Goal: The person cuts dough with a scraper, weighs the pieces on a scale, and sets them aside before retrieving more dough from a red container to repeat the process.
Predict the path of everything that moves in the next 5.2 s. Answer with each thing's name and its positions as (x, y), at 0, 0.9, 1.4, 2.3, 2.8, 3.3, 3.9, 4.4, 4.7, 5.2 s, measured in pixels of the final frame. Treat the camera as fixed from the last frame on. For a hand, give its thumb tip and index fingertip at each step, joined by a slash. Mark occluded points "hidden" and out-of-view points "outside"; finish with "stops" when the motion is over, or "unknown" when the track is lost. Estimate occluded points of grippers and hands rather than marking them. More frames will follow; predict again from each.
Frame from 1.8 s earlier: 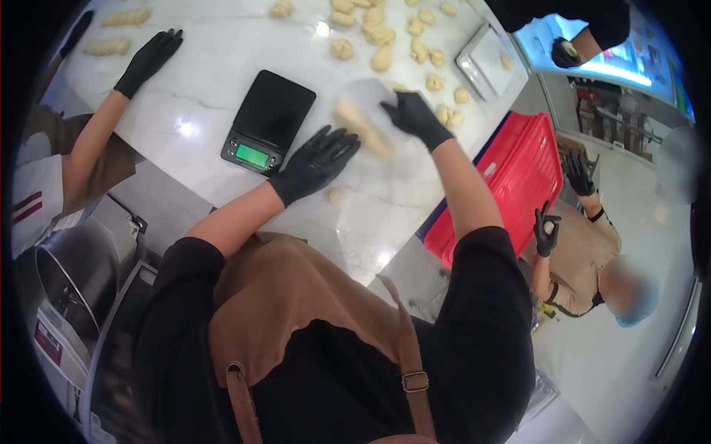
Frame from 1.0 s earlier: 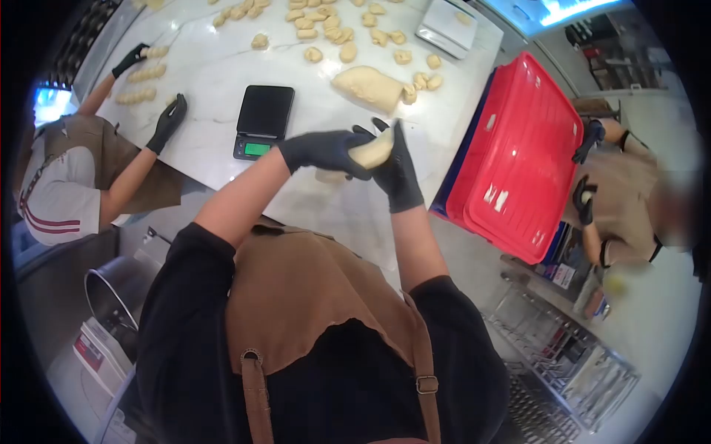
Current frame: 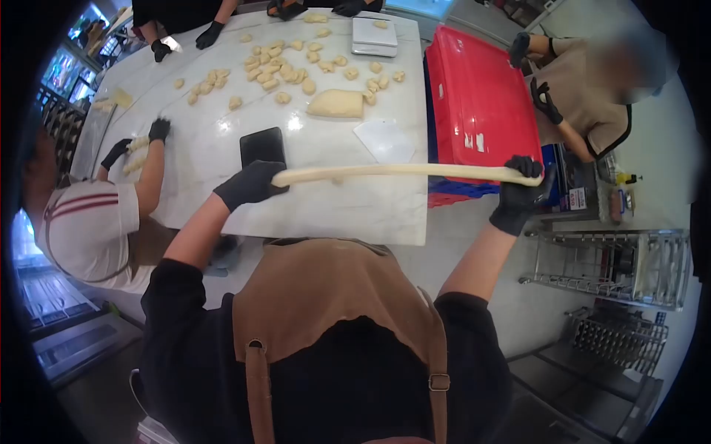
white plastic dough scraper: (384, 142) (375, 147) (339, 164) (312, 173) (334, 170) (328, 169) (315, 161) (320, 176) (326, 180) (335, 209)
long strip of dough: (405, 170) (373, 206) (352, 205) (375, 193) stops
small dough piece: hidden hidden hidden hidden (278, 178) (267, 149) (267, 149) (267, 149) (280, 164) (305, 189)
small dough piece: hidden hidden hidden hidden hidden hidden hidden (317, 218) (263, 152) (256, 138)
left hand: (293, 194)/(287, 180) (341, 182)/(336, 172) (304, 216)/(310, 207) (296, 228)/(296, 218) (275, 190)/(273, 179) (314, 223)/(315, 215) (313, 223)/(312, 215) (310, 229)/(304, 217) (266, 157)/(263, 147) (303, 195)/(306, 185)
right hand: (550, 163)/(538, 169) (378, 151)/(399, 135) (343, 170)/(346, 163) (314, 177)/(319, 173) (336, 175)/(344, 173) (334, 172)/(338, 170) (321, 167)/(325, 164) (326, 184)/(331, 181) (333, 180)/(335, 178) (344, 212)/(348, 208)

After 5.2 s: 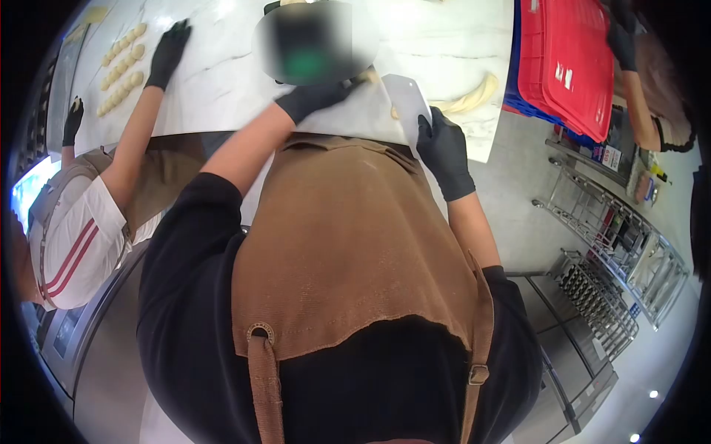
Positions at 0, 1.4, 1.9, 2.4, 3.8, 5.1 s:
white plastic dough scraper: (408, 109) (400, 82) (432, 101) (408, 99) (478, 97) (457, 56)
long strip of dough: (460, 104) (460, 104) (460, 104) (460, 104) (460, 104) (447, 111)
small dough piece: (368, 77) (386, 118) (323, 21) (296, 5) hidden hidden
small dough piece: (293, 3) (293, 3) (342, 51) (388, 107) (290, 25) hidden
left hand: (361, 83)/(366, 70) (388, 128)/(388, 118) (323, 25)/(325, 8) (391, 117)/(392, 103) unknown
right hand: (422, 117)/(425, 111) (414, 84)/(418, 83) (450, 109)/(453, 103) (422, 106)/(427, 106) (466, 128)/(484, 108) (463, 64)/(468, 54)

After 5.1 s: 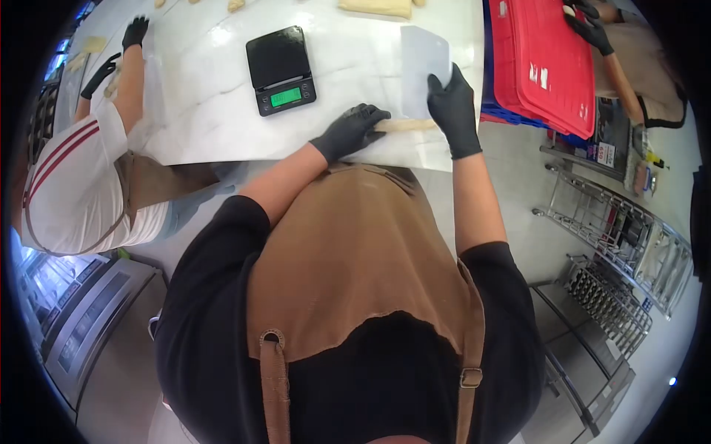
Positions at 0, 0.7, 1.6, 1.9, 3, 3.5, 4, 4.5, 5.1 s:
white plastic dough scraper: (424, 71) (400, 72) (519, 123) (500, 114) (408, 73) (389, 90) (439, 116) (415, 88) (446, 117)
long strip of dough: (422, 124) (409, 122) (461, 113) (464, 114) (433, 121) (467, 107) stops
small dough piece: hidden (365, 133) (287, 44) (287, 44) (287, 44) (287, 44) (345, 40) (394, 104) (300, 43)
small dough piece: hidden hidden hidden hidden hidden (307, 66) (282, 60) (282, 60) (366, 88)
left hand: (383, 137)/(387, 119) (364, 145)/(360, 133) (411, 106)/(414, 112) (404, 127)/(403, 103) (392, 130)/(380, 121) (307, 78)/(302, 63) (347, 48)/(348, 33) (405, 108)/(396, 99) (359, 92)/(359, 78)
right hand: (430, 78)/(434, 67) (404, 83)/(408, 74) (529, 133)/(534, 124) (508, 125)/(515, 114) (418, 75)/(421, 68) (400, 92)/(401, 86) (448, 117)/(451, 106) (424, 92)/(426, 85) (456, 117)/(458, 109)

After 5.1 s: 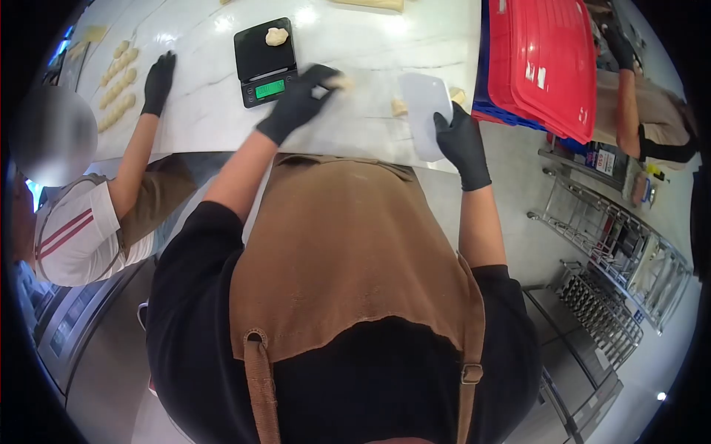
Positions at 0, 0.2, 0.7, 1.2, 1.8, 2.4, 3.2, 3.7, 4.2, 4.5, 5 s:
white plastic dough scraper: (427, 113) (416, 120) (419, 99) (477, 97) (418, 61) (392, 79) (445, 87) (454, 98) (446, 94) (436, 84) (461, 101)
small dough piece: (277, 37) (277, 37) (277, 37) outside hidden hidden hidden hidden hidden hidden hidden
small dough piece: (339, 82) (389, 112) (326, 79) (265, 55) (265, 55) (339, 69) (425, 100) (275, 42) (275, 42) (275, 42) (335, 63)
small dough piece: hidden hidden hidden hidden hidden (293, 18) (281, 16) (276, 19) (428, 97) (322, 26) (281, 22)
left hand: (333, 86)/(334, 72) (390, 118)/(391, 106) (285, 53)/(280, 49) outside (403, 112)/(400, 104) (300, 24)/(293, 17) (429, 107)/(424, 96) (277, 22)/(271, 8) (430, 103)/(428, 94) (336, 21)/(323, 24) (338, 67)/(337, 55)
right hand: (437, 114)/(441, 105) (426, 119)/(431, 114) (426, 98)/(429, 91) (482, 103)/(489, 95) (432, 57)/(437, 52) (407, 82)/(408, 76) (452, 88)/(459, 85) (465, 100)/(470, 93) (453, 92)/(462, 90) (447, 84)/(452, 81) (468, 104)/(475, 98)

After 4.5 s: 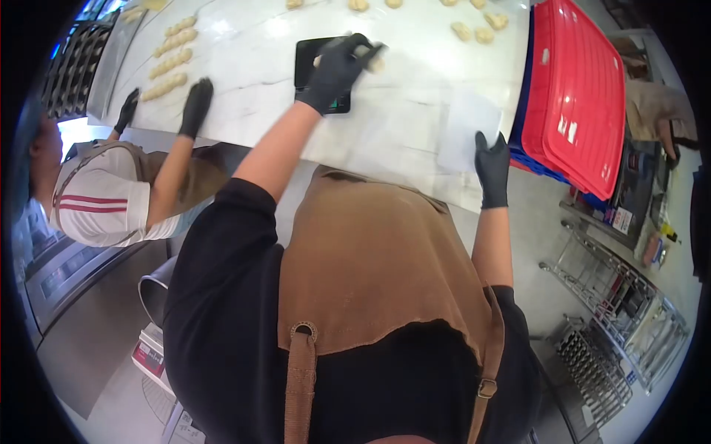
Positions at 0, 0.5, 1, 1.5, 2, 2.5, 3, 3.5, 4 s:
white plastic dough scraper: (469, 131) (490, 151) (468, 131) (482, 143) (477, 153) (475, 143) (489, 156) (478, 137) (473, 140)
small dough piece: (318, 61) (377, 96) (453, 153) (313, 71) (313, 71) (358, 89) (408, 113) (456, 145) (309, 51)
small dough piece: (370, 58) (331, 44) (331, 44) (327, 45) (459, 148) (353, 52) (327, 66) stops
left hand: (383, 55)/(371, 55) (379, 101)/(379, 88) (456, 156)/(455, 144) (332, 46)/(328, 35) (459, 152)/(459, 143) (353, 48)/(351, 39) (408, 118)/(407, 107) (459, 149)/(455, 140) (323, 62)/(316, 46)
right hand: (480, 133)/(485, 129) (496, 155)/(504, 149) (478, 132)/(485, 125) (492, 148)/(497, 141) (488, 156)/(494, 153) (487, 146)/(490, 140) (497, 157)/(505, 151) (487, 139)/(492, 134) (483, 146)/(489, 139)

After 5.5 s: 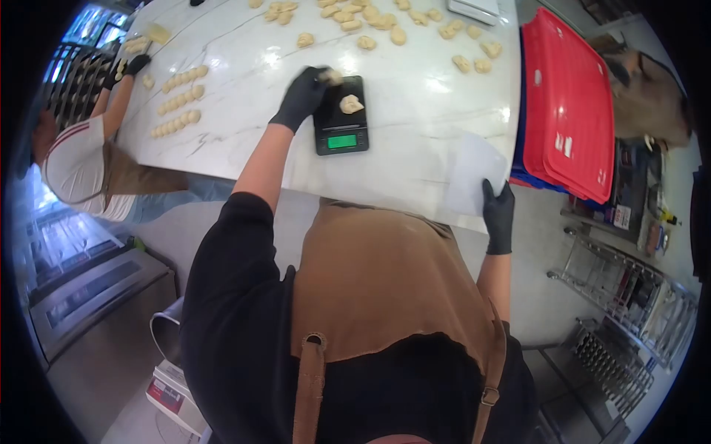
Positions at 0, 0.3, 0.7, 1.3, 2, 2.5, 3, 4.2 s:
white plastic dough scraper: (475, 174) (443, 176) (423, 186) (457, 174) (403, 187) (441, 172) (472, 185) (525, 204)
small dough piece: (351, 104) (351, 104) (351, 104) (351, 104) (351, 104) (323, 104) (247, 64) hidden
small dough piece: (330, 77) (416, 167) hidden hidden (397, 176) (348, 115) stops
left hand: (326, 80)/(329, 69) (419, 171)/(419, 159) (417, 173)/(417, 165) (348, 109)/(347, 89) (400, 180)/(400, 168) (330, 96)/(337, 82) (241, 39)/(240, 27) (413, 166)/(397, 143)
right hand: (486, 180)/(489, 174) (454, 182)/(457, 175) (436, 183)/(438, 177) (465, 179)/(467, 171) (419, 186)/(421, 182) (451, 176)/(453, 167) (484, 192)/(486, 184) (533, 214)/(534, 207)

